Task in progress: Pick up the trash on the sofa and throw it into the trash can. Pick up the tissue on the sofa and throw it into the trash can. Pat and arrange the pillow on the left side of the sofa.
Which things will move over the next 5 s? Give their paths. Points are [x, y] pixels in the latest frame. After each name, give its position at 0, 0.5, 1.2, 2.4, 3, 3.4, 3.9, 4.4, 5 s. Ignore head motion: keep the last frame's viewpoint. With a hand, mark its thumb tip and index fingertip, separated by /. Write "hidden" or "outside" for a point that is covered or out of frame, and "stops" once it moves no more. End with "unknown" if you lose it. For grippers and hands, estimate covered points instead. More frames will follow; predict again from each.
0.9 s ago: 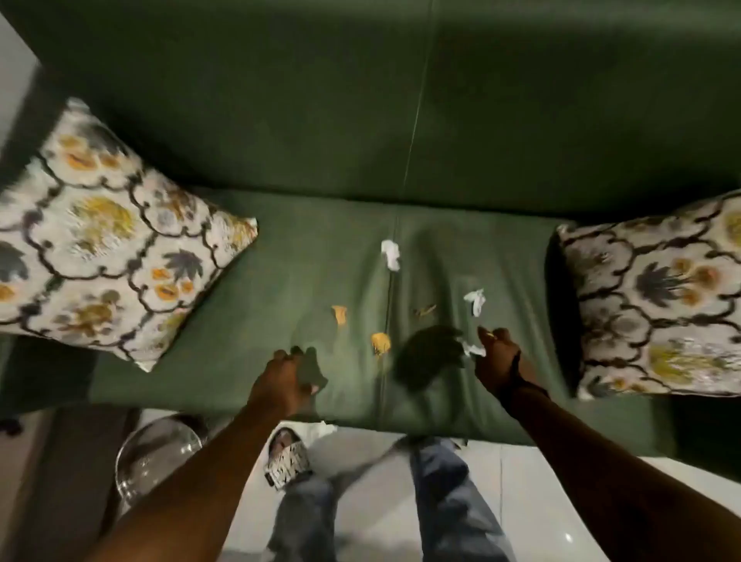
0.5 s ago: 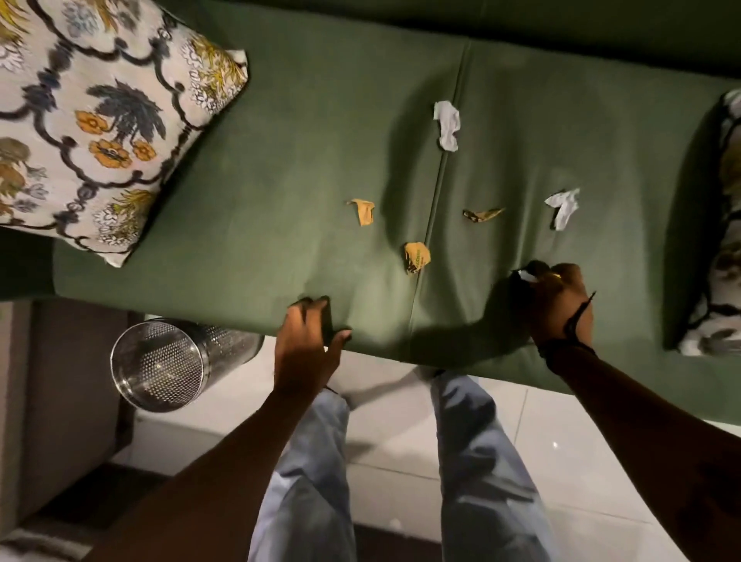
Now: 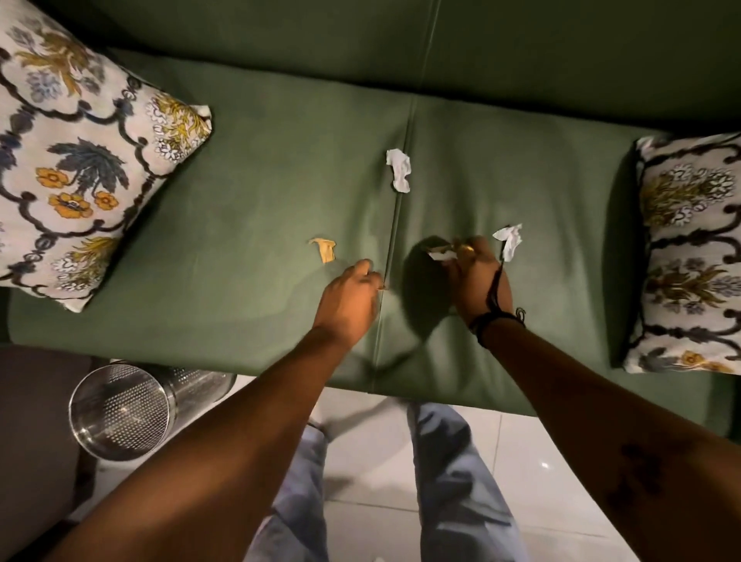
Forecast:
floral pillow: [81, 156] [81, 156] [81, 156] [81, 156] [81, 156] [81, 156] [81, 156] outside outside
long crumpled white tissue: [398, 169] [398, 169] [398, 169] [400, 166] [318, 212] hidden hidden hidden hidden
small white paper scrap: [441, 255] [456, 275] [391, 274] hidden hidden hidden hidden hidden hidden
small yellow wrapper scrap: [324, 248] [329, 249] [246, 338] hidden hidden hidden hidden hidden hidden
left hand: [368, 291]/[376, 286] [330, 257]/[333, 252] [244, 340]/[244, 349] [324, 235]/[287, 196] [308, 272]/[268, 242] [95, 437]/[51, 435] [15, 325]/outside outside outside
right hand: [455, 256]/[455, 244] [466, 276]/[463, 274] [398, 280]/[392, 280] [400, 169]/[422, 152] [318, 212]/[323, 226] [66, 408]/[80, 410] [65, 273]/[76, 257] outside [218, 38]/outside

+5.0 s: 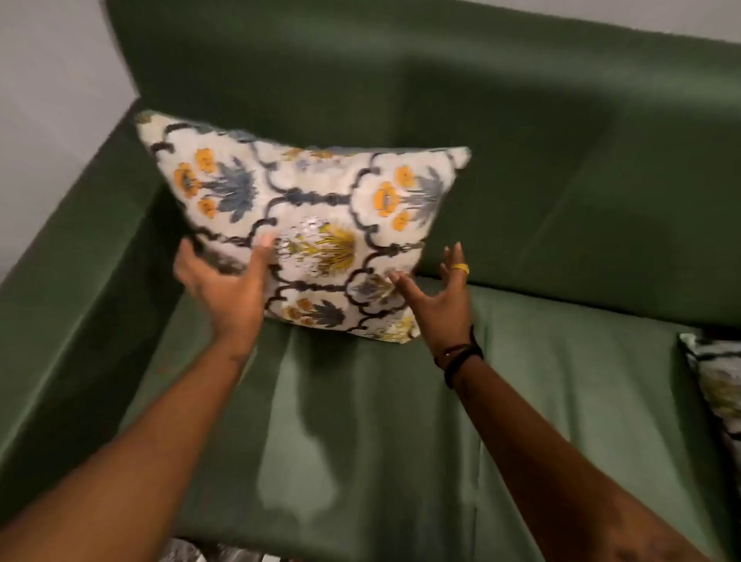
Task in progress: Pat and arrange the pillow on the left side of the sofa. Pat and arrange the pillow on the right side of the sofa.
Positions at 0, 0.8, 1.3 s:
floral pillow: [307, 232] [611, 357] [611, 357]
floral pillow: [718, 382] outside outside
left hand: [269, 237]/[201, 237] outside outside/[644, 275]
right hand: [391, 275]/[452, 244] outside outside

